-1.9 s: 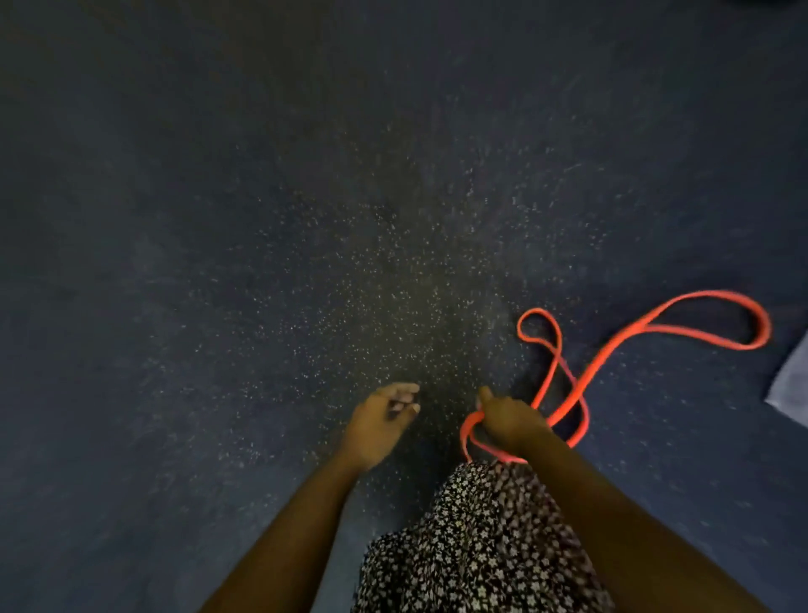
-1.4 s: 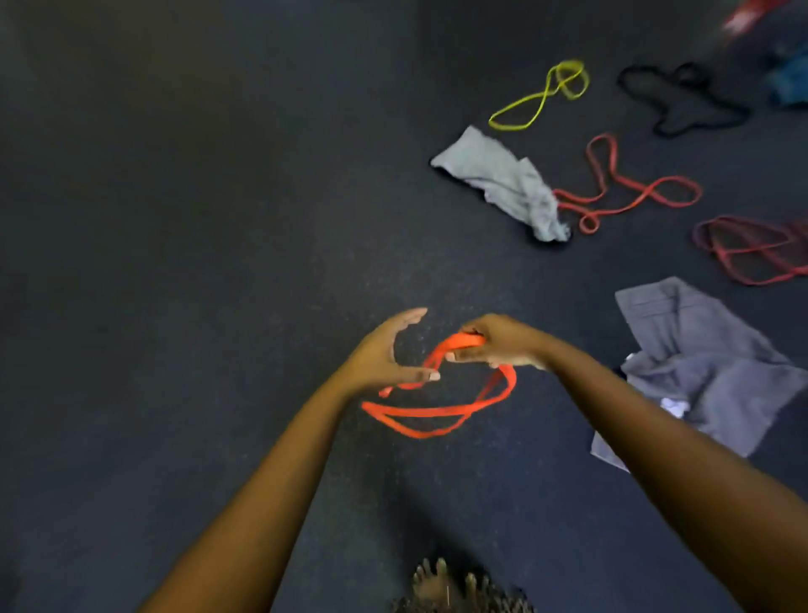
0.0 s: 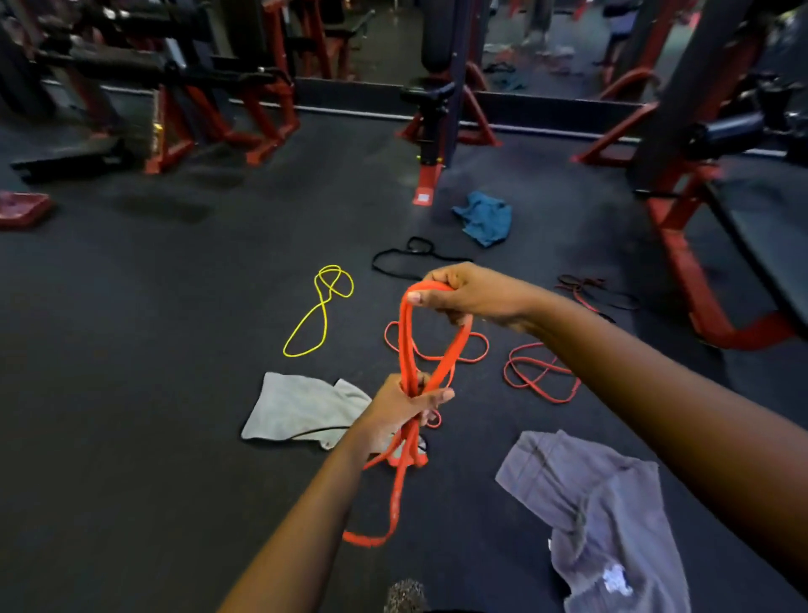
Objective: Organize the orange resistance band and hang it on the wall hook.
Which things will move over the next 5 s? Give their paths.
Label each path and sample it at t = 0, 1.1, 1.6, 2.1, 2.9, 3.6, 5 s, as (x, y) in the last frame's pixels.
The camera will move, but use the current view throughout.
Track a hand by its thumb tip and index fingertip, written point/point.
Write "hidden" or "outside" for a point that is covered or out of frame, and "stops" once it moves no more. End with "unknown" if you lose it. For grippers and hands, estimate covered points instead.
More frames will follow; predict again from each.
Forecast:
bright orange resistance band: (412, 411) (486, 329) (478, 353) (487, 317) (485, 266) (473, 288) (456, 313)
darker red-orange resistance band: (540, 372) (540, 372) (540, 372) (547, 333) (563, 289) (545, 325) (493, 328)
left hand: (447, 396)/(431, 400) (494, 330)/(493, 330) (485, 350)/(485, 350) (490, 310)/(491, 310) (510, 217)/(512, 220) (516, 252)/(514, 243) (490, 290)/(482, 284)
right hand: (410, 296)/(432, 302) (562, 355)/(562, 359) (498, 377)/(516, 372) (529, 324)/(531, 326) (574, 216)/(578, 227) (540, 247)/(547, 263) (488, 291)/(479, 260)

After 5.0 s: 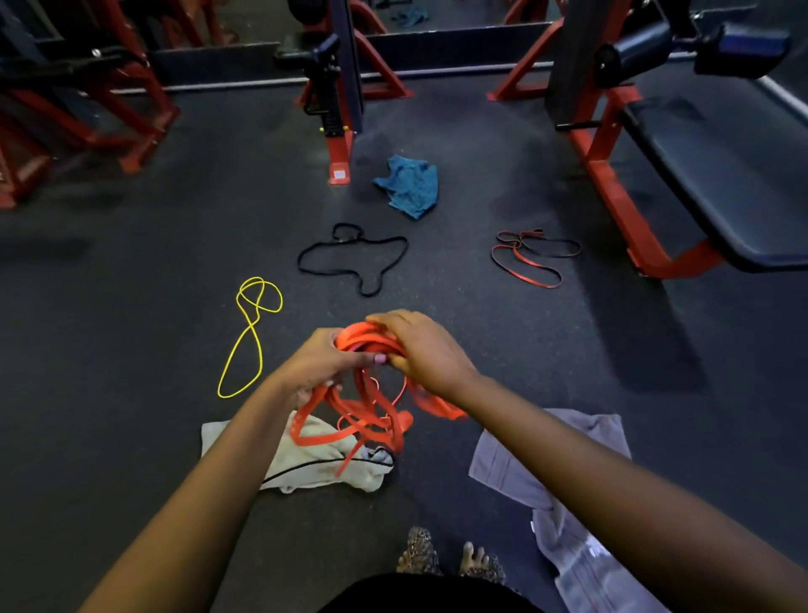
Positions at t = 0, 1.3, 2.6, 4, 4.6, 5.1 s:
bright orange resistance band: (353, 392) (501, 466) outside outside outside outside
darker red-orange resistance band: (410, 386) (524, 482) outside outside outside outside
left hand: (387, 358)/(375, 353) (576, 472)/(556, 456) outside outside outside outside
right hand: (387, 355)/(369, 314) (566, 483)/(570, 433) unknown

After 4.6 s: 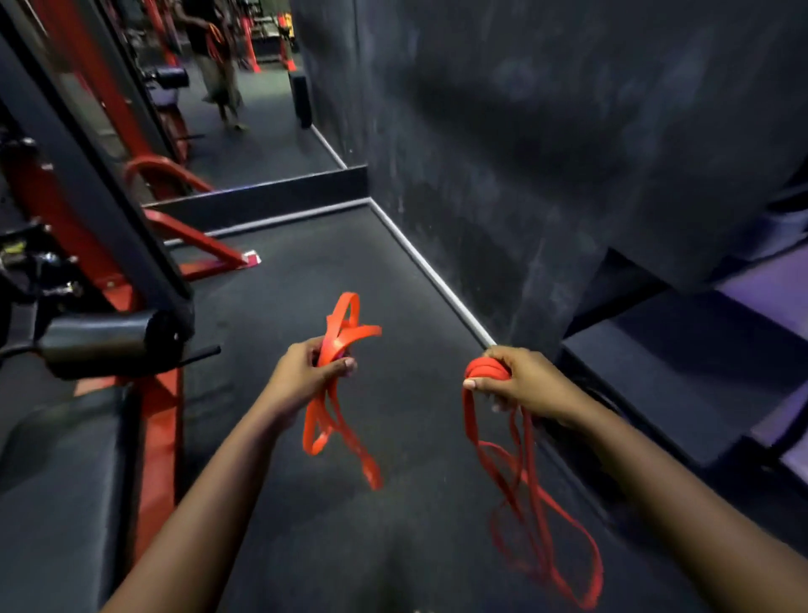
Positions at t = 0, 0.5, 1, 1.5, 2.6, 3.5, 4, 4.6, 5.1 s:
bright orange resistance band: (331, 379) (333, 153) (357, 75) (383, 23) outside outside outside outside outside
darker red-orange resistance band: (520, 474) (415, 188) (406, 101) (414, 31) outside (419, 1) outside outside (419, 7)
left hand: (352, 353)/(349, 350) (347, 123)/(347, 120) (372, 29)/(370, 31) outside outside outside outside outside outside
right hand: (458, 376)/(472, 372) (396, 131)/(398, 139) (389, 32)/(389, 36) outside outside outside outside outside outside

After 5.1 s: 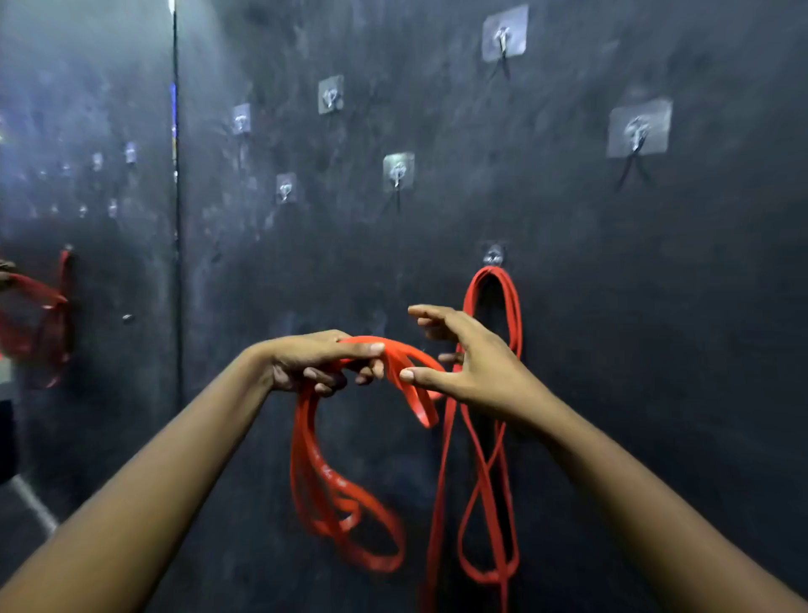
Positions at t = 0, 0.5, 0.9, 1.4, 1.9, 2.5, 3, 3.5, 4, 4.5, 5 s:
bright orange resistance band: (331, 436) outside outside outside (370, 582) (248, 577) outside outside (226, 578) (204, 582) (333, 439)
left hand: (390, 341)/(381, 372) (246, 605)/(257, 584) (268, 590)/(277, 595) (311, 559)/(300, 546) (326, 460)/(323, 468) (285, 472)/(291, 484) outside (243, 596)/(223, 606) outside (274, 477)/(261, 485) (330, 323)/(337, 323)
right hand: (399, 375)/(405, 307) (301, 550)/(284, 549) (265, 601)/(255, 573) (383, 467)/(370, 471) (370, 443)/(360, 437) (329, 486)/(318, 484) (228, 550)/(223, 547) (296, 611)/(333, 554) (316, 515)/(296, 520) (253, 489)/(270, 452) (367, 313)/(360, 310)

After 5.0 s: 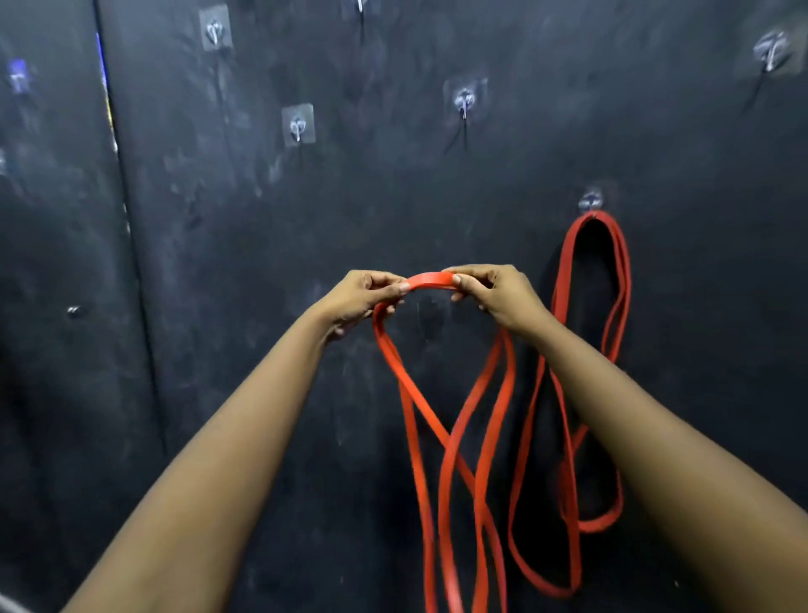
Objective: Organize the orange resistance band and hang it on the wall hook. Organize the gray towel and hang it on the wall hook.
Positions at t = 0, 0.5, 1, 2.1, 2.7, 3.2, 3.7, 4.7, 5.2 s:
bright orange resistance band: (444, 423) (459, 254) (452, 233) hidden hidden hidden hidden hidden hidden
left hand: (406, 291)/(414, 291) (448, 139)/(447, 125) (450, 121)/(441, 112) (529, 370)/(545, 334) outside unknown
right hand: (456, 275)/(442, 272) (494, 122)/(491, 113) (488, 119)/(489, 103) (531, 377)/(533, 348) unknown

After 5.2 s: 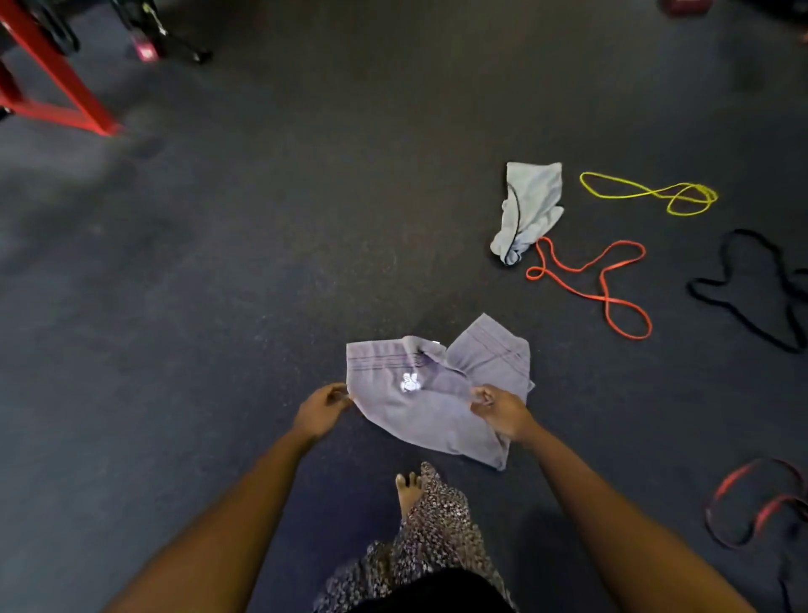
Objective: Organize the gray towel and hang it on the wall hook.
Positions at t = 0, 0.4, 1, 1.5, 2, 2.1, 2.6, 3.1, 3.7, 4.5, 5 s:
purplish gray towel with a bunny patch: (442, 392) (442, 392) (436, 362) (475, 309) (358, 485) (340, 566) outside hidden hidden hidden hidden
left hand: (353, 400)/(349, 391) (371, 385)/(372, 381) (427, 369)/(431, 356) (465, 297)/(497, 274) (520, 480)/(564, 517) outside unknown
right hand: (471, 409)/(473, 396) (435, 396)/(444, 394) (443, 386)/(453, 384) (482, 285)/(462, 263) (523, 510)/(524, 541) outside unknown

